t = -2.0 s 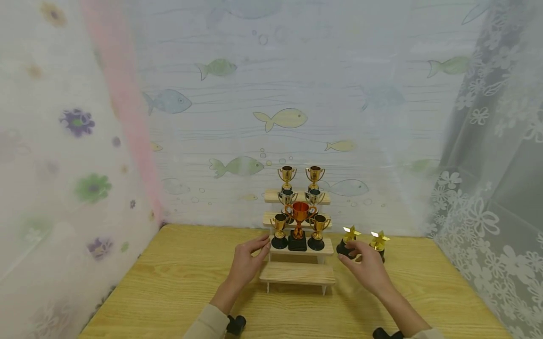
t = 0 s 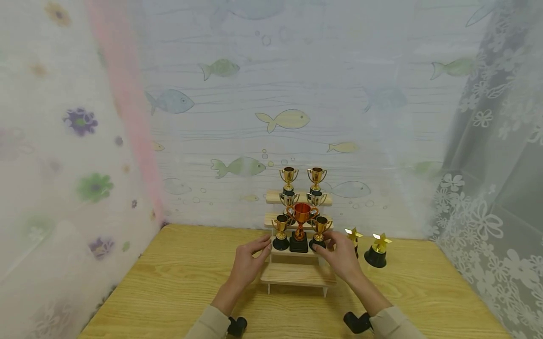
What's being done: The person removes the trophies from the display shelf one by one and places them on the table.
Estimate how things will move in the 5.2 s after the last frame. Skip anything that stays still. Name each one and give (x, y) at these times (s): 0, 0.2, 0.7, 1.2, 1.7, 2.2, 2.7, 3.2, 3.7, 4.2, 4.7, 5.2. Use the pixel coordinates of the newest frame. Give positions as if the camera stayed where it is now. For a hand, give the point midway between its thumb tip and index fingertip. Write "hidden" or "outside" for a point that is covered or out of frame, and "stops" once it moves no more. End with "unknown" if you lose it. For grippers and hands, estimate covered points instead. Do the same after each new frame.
small gold cup trophy: (320, 233) (320, 233) (320, 233) (322, 233) (325, 236) (328, 237) (334, 238) (339, 240) (348, 242) (356, 245) (364, 247) (368, 250)
right hand: (313, 242) (313, 242) (312, 242) (314, 243) (317, 245) (321, 246) (325, 246) (331, 249) (340, 250) (348, 252) (356, 254) (361, 258)

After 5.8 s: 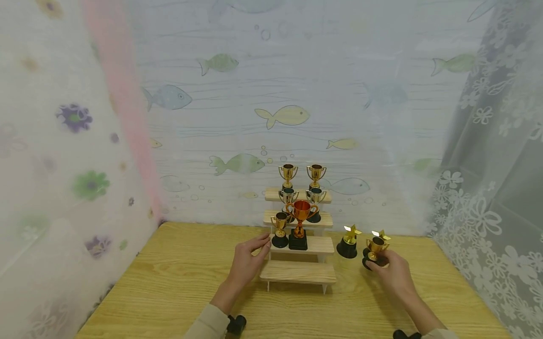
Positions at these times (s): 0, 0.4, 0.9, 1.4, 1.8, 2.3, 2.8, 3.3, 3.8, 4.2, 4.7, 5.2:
small gold cup trophy: (374, 253) (379, 255) (385, 259) (387, 261) stops
right hand: (367, 260) (372, 262) (378, 265) (380, 265) (382, 266) (382, 267) (386, 267) (387, 269) (377, 266) (365, 263) (342, 256) (325, 249)

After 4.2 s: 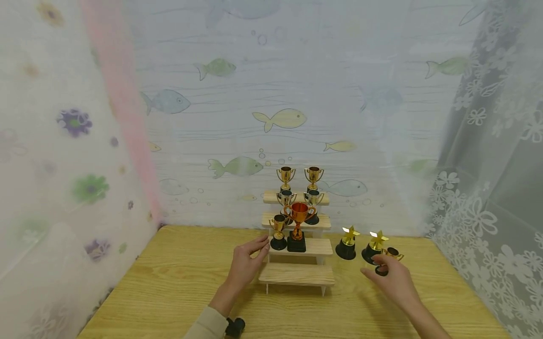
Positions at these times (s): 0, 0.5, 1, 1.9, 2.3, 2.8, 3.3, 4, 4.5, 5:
right hand: (363, 264) (340, 257) (323, 250) (302, 244) (297, 240) (294, 237) (291, 236) (289, 237) (292, 237) (299, 237)

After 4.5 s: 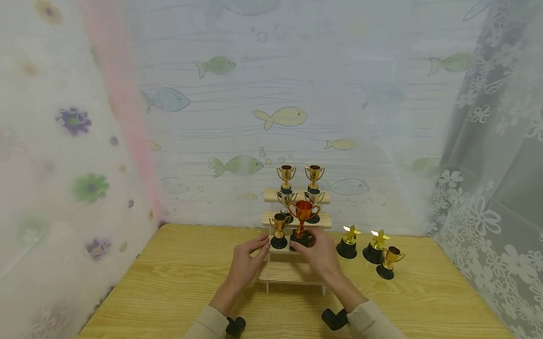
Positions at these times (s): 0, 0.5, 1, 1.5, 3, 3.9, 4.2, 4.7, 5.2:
red-bronze cup trophy: (301, 225) (308, 226) (319, 228) (326, 231) (346, 233) (350, 237) (349, 240) (347, 245) (346, 247)
right hand: (292, 236) (299, 236) (311, 239) (316, 241) (335, 242) (341, 245) (342, 248) (340, 253) (340, 255)

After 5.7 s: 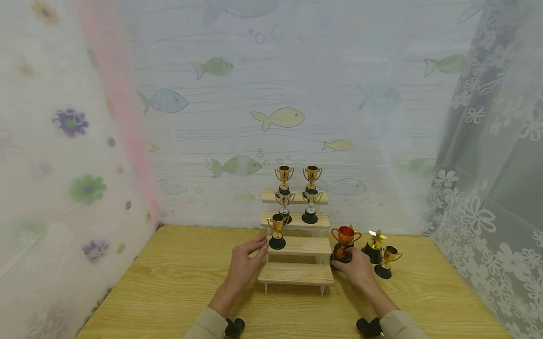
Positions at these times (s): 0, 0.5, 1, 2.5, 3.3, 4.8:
right hand: (337, 257) (336, 258) (338, 259) (339, 256) (319, 249) (277, 237)

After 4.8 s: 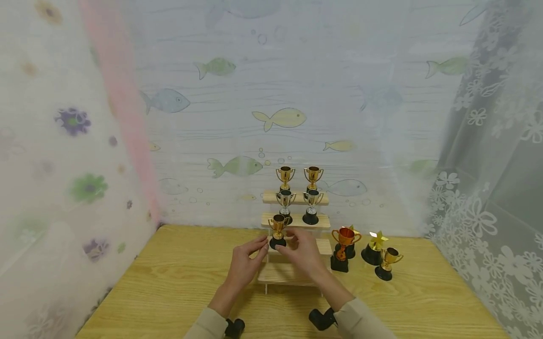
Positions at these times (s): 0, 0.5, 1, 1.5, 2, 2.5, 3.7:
small gold cup trophy: (278, 232) (278, 232) (278, 232) (278, 231) (279, 231) (282, 232) (298, 234)
right hand: (277, 238) (274, 237) (272, 238) (273, 238) (274, 237) (276, 239) (293, 241)

